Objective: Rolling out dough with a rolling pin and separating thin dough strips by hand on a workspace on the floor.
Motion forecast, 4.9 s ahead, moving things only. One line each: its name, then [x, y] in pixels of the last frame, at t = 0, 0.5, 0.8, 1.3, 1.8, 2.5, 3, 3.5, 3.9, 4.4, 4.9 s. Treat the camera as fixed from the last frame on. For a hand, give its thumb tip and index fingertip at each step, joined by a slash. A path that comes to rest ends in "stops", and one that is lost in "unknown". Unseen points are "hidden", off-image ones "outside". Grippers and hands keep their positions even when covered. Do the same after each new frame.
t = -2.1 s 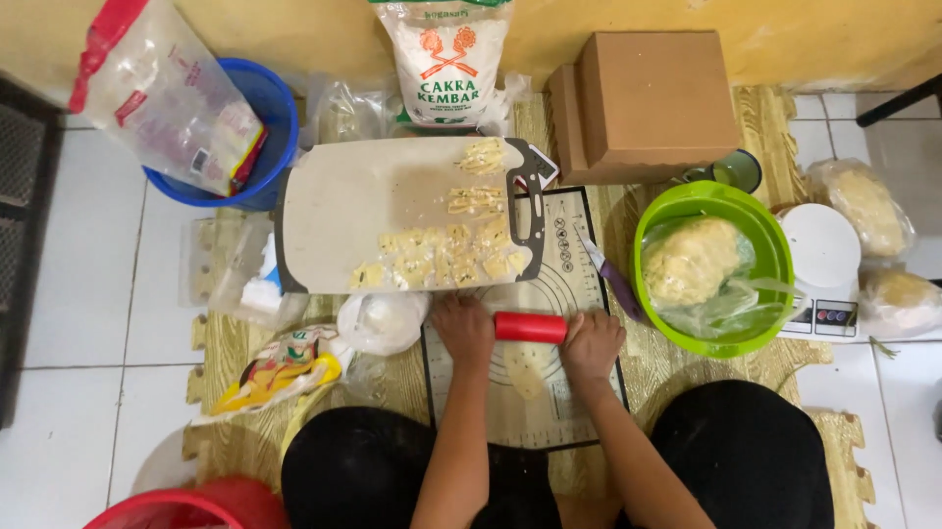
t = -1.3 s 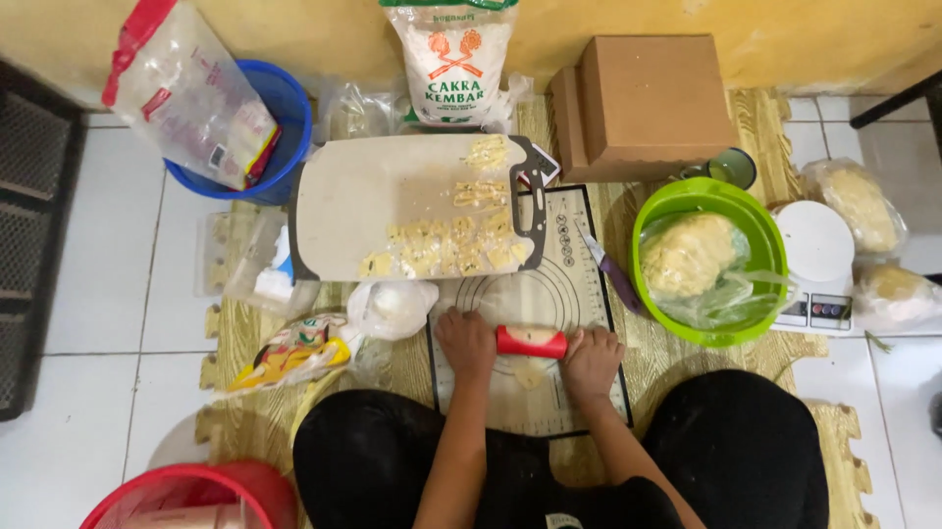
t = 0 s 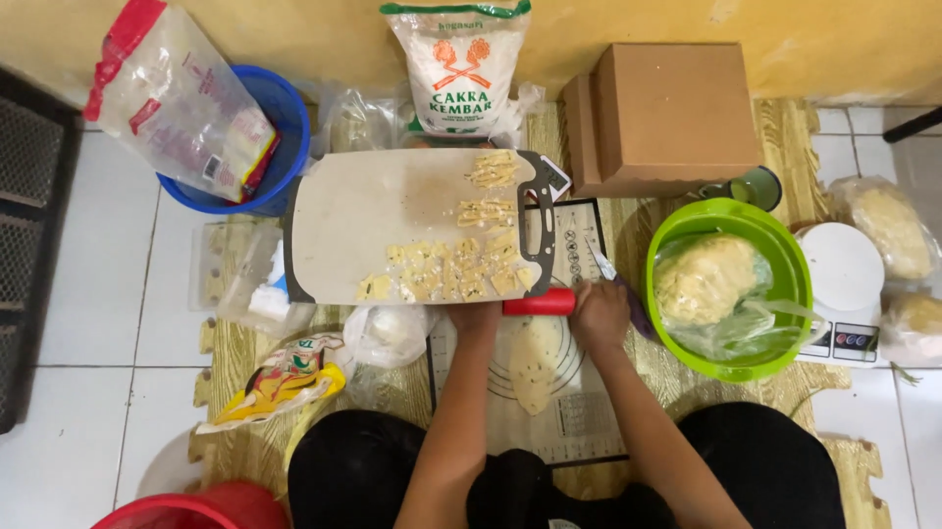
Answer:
red rolling pin: [539, 303] [544, 385] [541, 381] [538, 321] [540, 392] [541, 348] [540, 337] [541, 395] [539, 378] [539, 329] [541, 369]
left hand: [484, 297]/[482, 306] [483, 349]/[487, 369] [478, 342]/[489, 365] [481, 335]/[490, 354] [480, 354]/[488, 374] [484, 312]/[487, 329] [483, 310]/[490, 328] [482, 352]/[488, 371] [482, 336]/[487, 355] [486, 302]/[488, 316] [486, 327]/[491, 353]
right hand: [579, 284]/[585, 296] [595, 367]/[595, 380] [593, 363]/[591, 375] [582, 302]/[585, 312] [590, 375]/[591, 385] [590, 330]/[590, 341] [588, 320]/[592, 330] [592, 381]/[593, 392] [592, 361]/[591, 373] [586, 310]/[587, 319] [593, 352]/[595, 362]

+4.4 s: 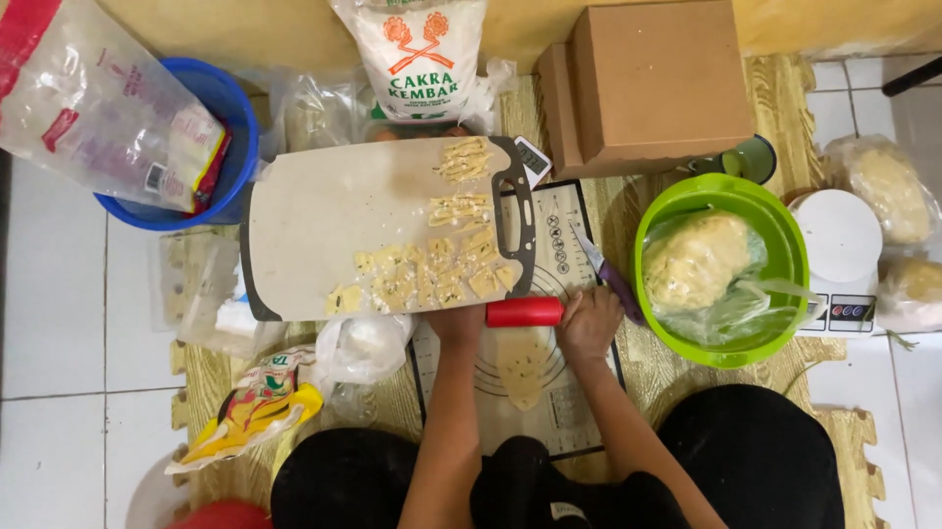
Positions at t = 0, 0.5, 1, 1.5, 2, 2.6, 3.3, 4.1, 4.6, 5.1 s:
red rolling pin: [524, 312] [529, 367] [529, 445] [522, 459] [527, 468] stops
knife with purple handle: [608, 275] [608, 275] [608, 275] [603, 255] [572, 334] [593, 398] [584, 387] [579, 391] [572, 392] [570, 395]
left hand: [467, 286]/[470, 300] [468, 312]/[474, 339] [474, 382]/[475, 394] [484, 387]/[475, 388] [488, 384]/[474, 383] [499, 396]/[474, 386] [510, 401]/[479, 389] [514, 391]/[482, 387] stops
right hand: [573, 290]/[575, 298] [581, 334]/[584, 343] [575, 397]/[584, 403] [593, 289]/[609, 261] [584, 356]/[588, 334] [587, 411]/[566, 388] [578, 408]/[566, 388] [574, 412]/[564, 392] [576, 400]/[558, 391] [572, 399]/[554, 393]

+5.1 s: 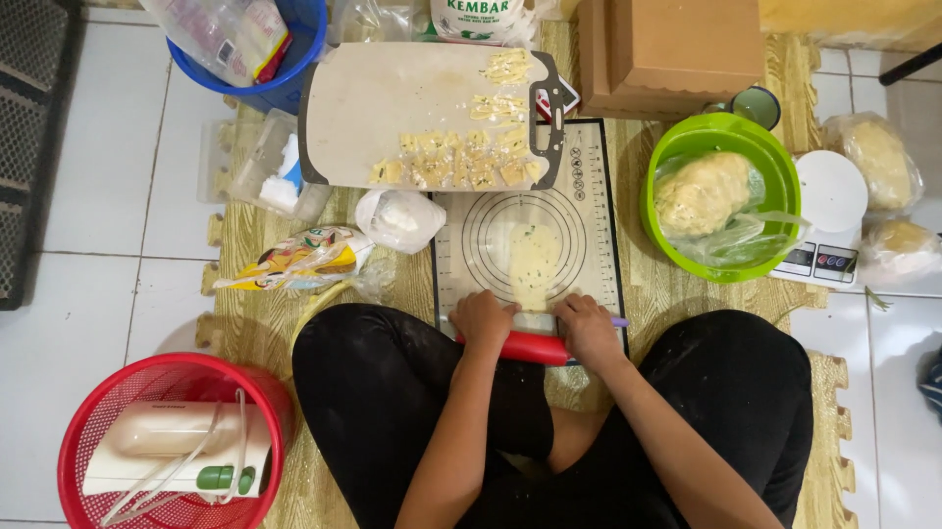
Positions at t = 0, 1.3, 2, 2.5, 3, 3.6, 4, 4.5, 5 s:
right hand: [572, 322]/[555, 317] [562, 315]/[552, 315] [566, 313]/[557, 309] stops

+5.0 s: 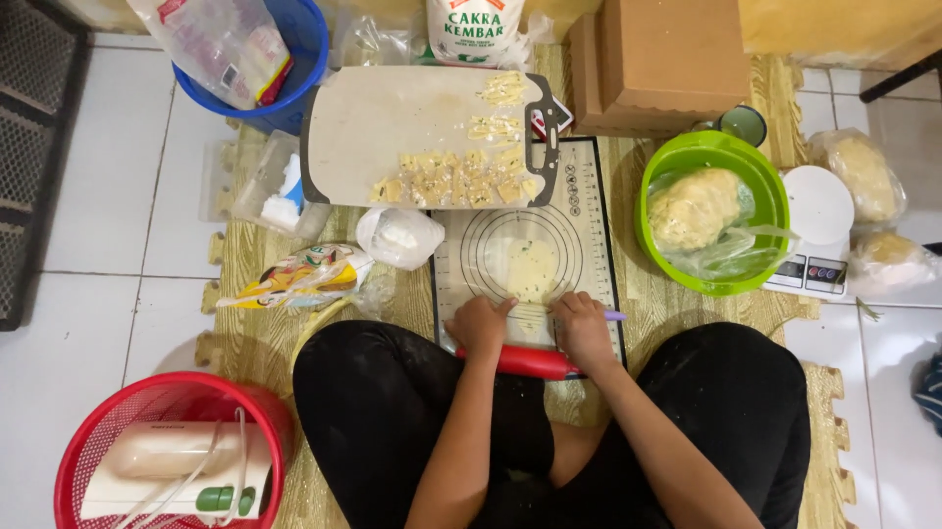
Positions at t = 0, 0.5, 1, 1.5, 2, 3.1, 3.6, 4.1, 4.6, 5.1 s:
knife with purple handle: [571, 310] [569, 312] [569, 311] [569, 309] [570, 310] [568, 306] [569, 304] [569, 304] [580, 306] [596, 287]
left hand: [515, 301]/[495, 313] [514, 303]/[495, 312] [519, 301]/[499, 314] [516, 300]/[498, 313] [514, 304]/[498, 313] [513, 294]/[498, 310] [512, 294]/[498, 311] [506, 295]/[497, 311] [523, 326]/[490, 289] [530, 331]/[482, 284]
right hand: [560, 316]/[551, 310] [555, 314]/[548, 310] [556, 312]/[549, 310] [558, 310]/[550, 309] [558, 312]/[549, 311] [556, 309]/[549, 306] [560, 307]/[547, 305] [556, 310]/[547, 305] [575, 310]/[558, 299] [597, 301]/[594, 287]

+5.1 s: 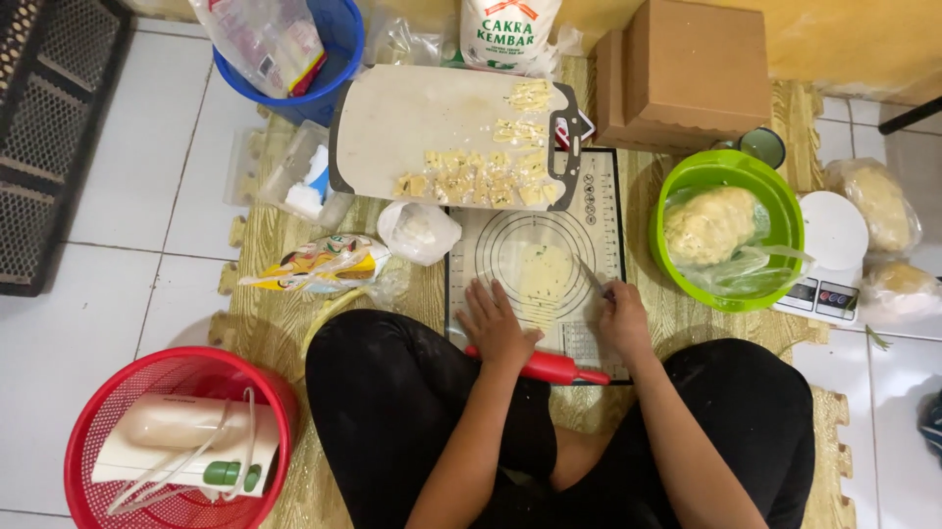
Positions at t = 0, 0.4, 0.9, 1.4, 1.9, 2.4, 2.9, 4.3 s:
knife with purple handle: [606, 292] [573, 303] [572, 300] [574, 298] [575, 298] [577, 294] stops
left hand: [538, 331]/[494, 281] [522, 324]/[511, 280] [524, 324]/[514, 287] stops
right hand: [606, 306]/[604, 292] [562, 306]/[557, 298] [562, 300]/[556, 299] [569, 302]/[553, 299] [567, 295]/[556, 297] [566, 296]/[557, 297] [573, 290]/[559, 293] [568, 297]/[557, 297]

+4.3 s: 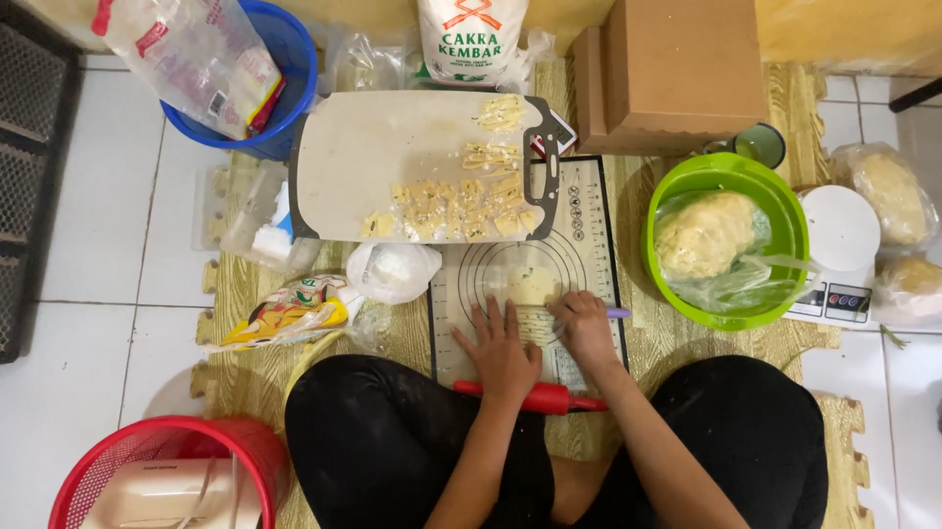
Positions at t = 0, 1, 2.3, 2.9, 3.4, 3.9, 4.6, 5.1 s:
right hand: [560, 313]/[549, 314] [559, 308]/[548, 310] [561, 306]/[548, 307] [566, 300]/[553, 301] [567, 299]/[552, 301] [560, 302]/[551, 300] [571, 297]/[557, 299] [575, 295]/[556, 292]

